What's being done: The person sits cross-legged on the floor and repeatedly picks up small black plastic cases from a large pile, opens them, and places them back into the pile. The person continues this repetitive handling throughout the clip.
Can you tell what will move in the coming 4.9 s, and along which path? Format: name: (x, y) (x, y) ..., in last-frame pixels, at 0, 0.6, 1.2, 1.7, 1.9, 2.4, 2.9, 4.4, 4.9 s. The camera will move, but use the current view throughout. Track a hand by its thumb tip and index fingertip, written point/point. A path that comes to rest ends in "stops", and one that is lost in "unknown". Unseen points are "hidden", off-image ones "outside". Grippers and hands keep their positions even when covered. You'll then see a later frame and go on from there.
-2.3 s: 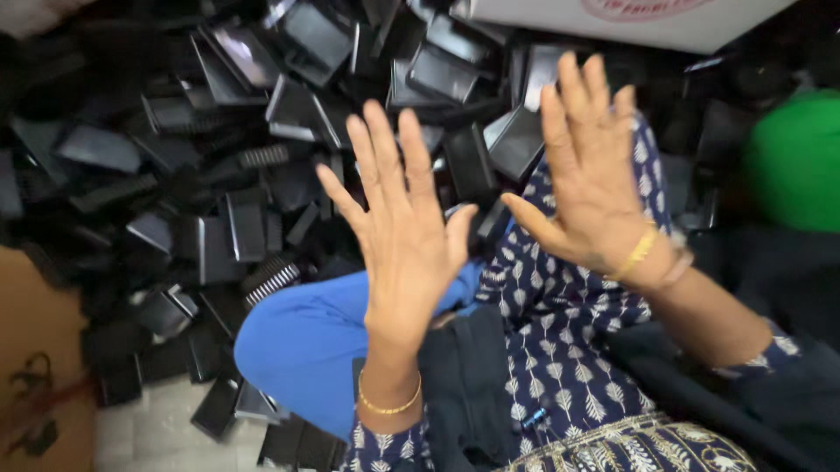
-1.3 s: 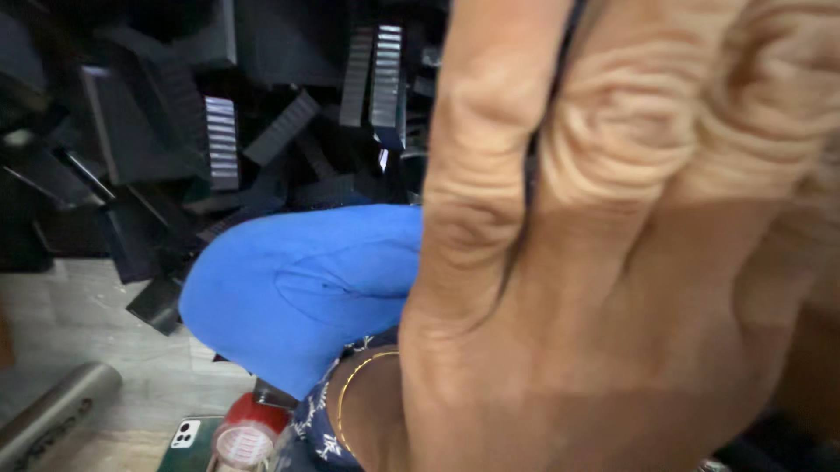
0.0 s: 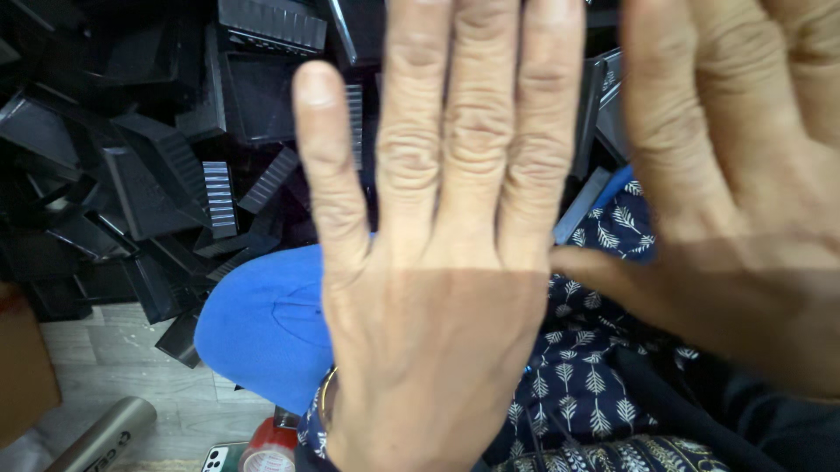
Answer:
black ribbed plastic case tray: hidden hidden outside outside outside (482, 327) outside hidden hidden
black plastic case lid: hidden hidden hidden outside outside (561, 270) outside hidden hidden
left hand: (500, 168)/(533, 15) (562, 203)/(534, 44) (278, 12)/outside (314, 48)/outside unknown
right hand: (558, 256)/outside (575, 243)/(642, 59) unknown

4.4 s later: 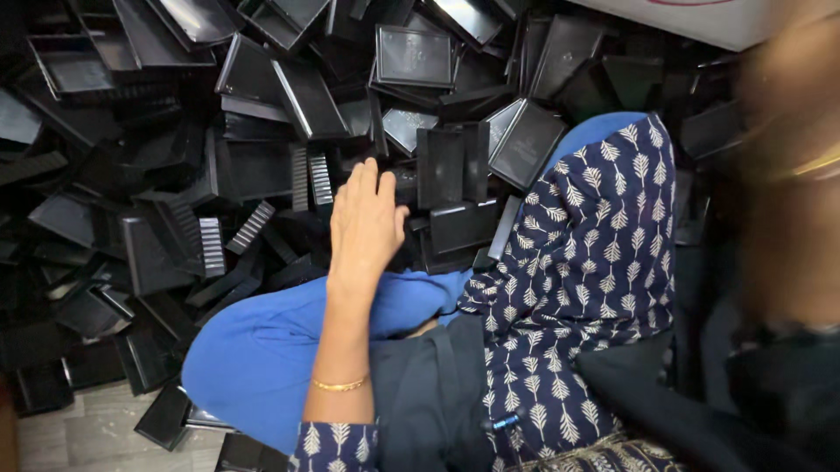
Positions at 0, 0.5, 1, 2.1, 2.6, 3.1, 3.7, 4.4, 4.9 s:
black plastic case lid: hidden hidden hidden hidden (559, 159) (552, 169) (550, 190) hidden hidden
black ribbed plastic case tray: hidden hidden hidden hidden (467, 150) (516, 188) (532, 177) hidden hidden
left hand: (403, 210)/(386, 171) (429, 218)/(415, 192) (471, 197)/(440, 175) (474, 190)/(445, 158) (487, 178)/(451, 149) (539, 232)/(510, 175) (533, 234)/(509, 180) (310, 137)/(287, 122) (321, 168)/(306, 150)

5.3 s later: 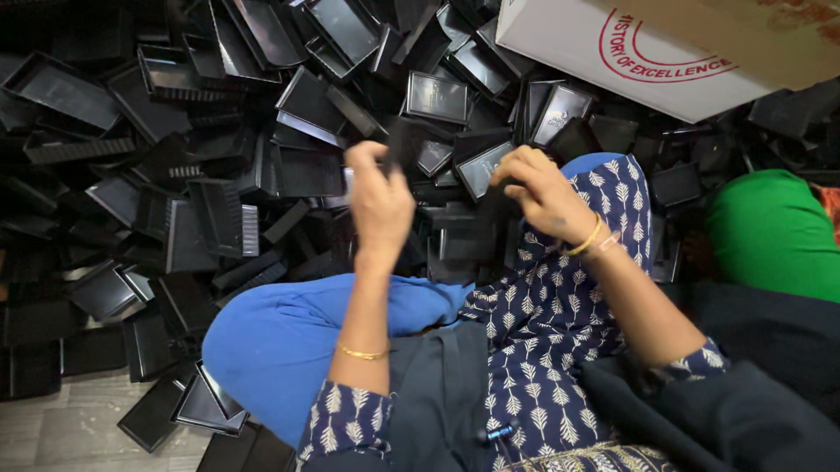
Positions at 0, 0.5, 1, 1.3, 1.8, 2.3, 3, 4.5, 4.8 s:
black ribbed plastic case tray: (402, 147) (495, 177) (502, 177) (510, 183) (528, 177) (524, 170) hidden hidden hidden
black plastic case lid with logo: (496, 207) (481, 169) (484, 187) (491, 195) (514, 166) (523, 186) hidden hidden hidden
left hand: (397, 165)/(383, 149) (499, 208)/(478, 174) (510, 233)/(482, 172) (516, 242)/(488, 179) (518, 238)/(490, 175) (488, 211)/(473, 163) (509, 311)/(486, 276) (317, 311)/(295, 298) (440, 343)/(431, 317)
right hand: (509, 199)/(496, 182) (504, 190)/(519, 138) (519, 209)/(528, 149) (521, 225)/(548, 146) (558, 165)/(564, 120) (557, 177)/(563, 148) (574, 185)/(587, 111) (472, 364)/(437, 315) (494, 367)/(463, 342)

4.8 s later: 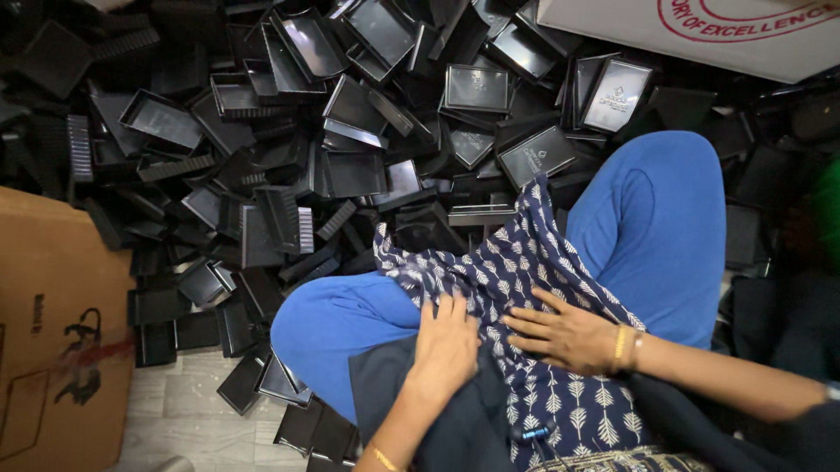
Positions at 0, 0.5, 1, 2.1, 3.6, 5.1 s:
black ribbed plastic case: hidden hidden hidden (493, 191) (461, 169) hidden
left hand: (483, 341)/(475, 314) (493, 356)/(472, 343) (496, 332)/(490, 311) (490, 224)/(473, 186) (457, 205)/(440, 161) (358, 189)/(340, 175)
right hand: (543, 366)/(510, 339) (547, 361)/(550, 347) (565, 287)/(543, 263) (527, 319)/(522, 300) (480, 191)/(481, 109) unknown

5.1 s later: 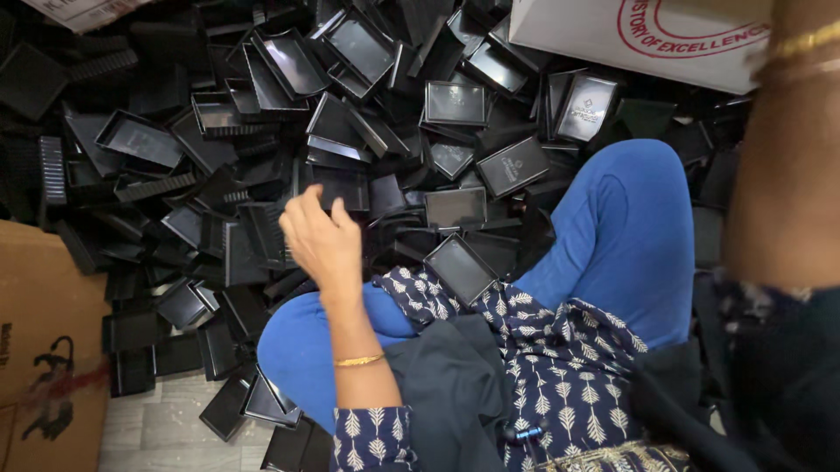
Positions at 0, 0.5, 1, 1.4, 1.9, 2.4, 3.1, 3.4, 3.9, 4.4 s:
black ribbed plastic case tray: (337, 189) (359, 198) (435, 228) (460, 217) (453, 205) (492, 180) (479, 192) hidden hidden hidden
black plastic case lid with logo: (512, 167) (508, 166) (474, 213) (491, 217) (473, 218) (480, 173) (481, 205) hidden hidden hidden
black ribbed plastic case tray: hidden hidden (374, 172) (374, 172) (374, 172) (374, 172) (374, 172) (374, 172) (367, 168) (413, 164)
black plastic case lid: hidden hidden hidden hidden hidden hidden hidden hidden (427, 157) (473, 161)
left hand: (341, 204)/(322, 190) (352, 203)/(342, 186) (422, 218)/(427, 199) (478, 205)/(443, 188) (480, 221)/(443, 176) (490, 227)/(460, 179) (454, 210)/(446, 197) (408, 178)/(374, 139) (401, 172)/(364, 147) (454, 186)/(400, 137)

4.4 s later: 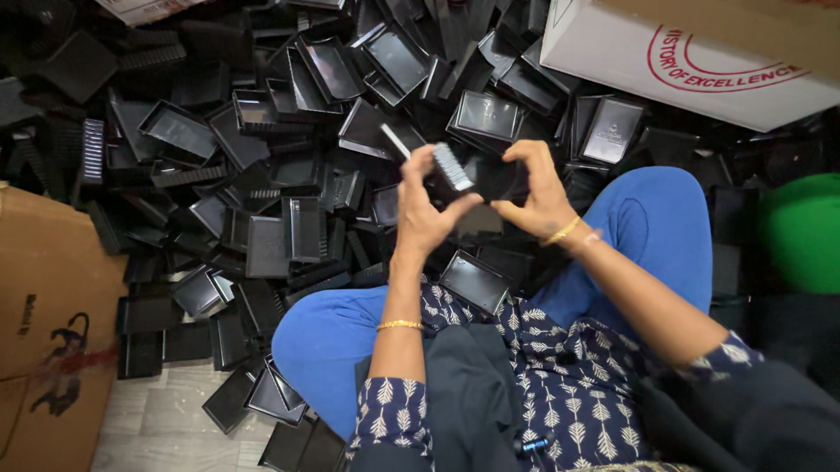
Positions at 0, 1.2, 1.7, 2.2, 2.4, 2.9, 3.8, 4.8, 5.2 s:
black ribbed plastic case tray: (449, 173) (503, 204) (517, 178) hidden hidden hidden hidden hidden hidden
black plastic case lid: (499, 177) (518, 196) (518, 194) hidden hidden hidden hidden hidden hidden
black plastic case lid: (529, 169) (529, 169) (529, 169) (529, 169) (529, 169) (506, 192) (512, 219) (520, 207) (524, 202)
black ribbed plastic case tray: hidden hidden hidden hidden hidden hidden (348, 180) (501, 215) (506, 214)
glossy black plastic case half: (404, 140) (404, 140) (404, 140) (404, 140) (404, 140) (425, 160) (428, 186) stops
left hand: (479, 199)/(431, 148) (517, 244)/(498, 181) (490, 212)/(477, 181) (443, 211)/(410, 169) (444, 209)/(415, 162) (452, 229)/(434, 199) (359, 192)/(350, 188) (514, 237)/(506, 193) (520, 238)/(512, 190)
right hand: (496, 203)/(510, 159) (525, 195)/(528, 151) (539, 187)/(541, 165) (638, 51)/outside (522, 185)/(540, 131) (502, 225)/(506, 166) (541, 209)/(529, 162) (533, 212)/(524, 160) (540, 211)/(538, 155)

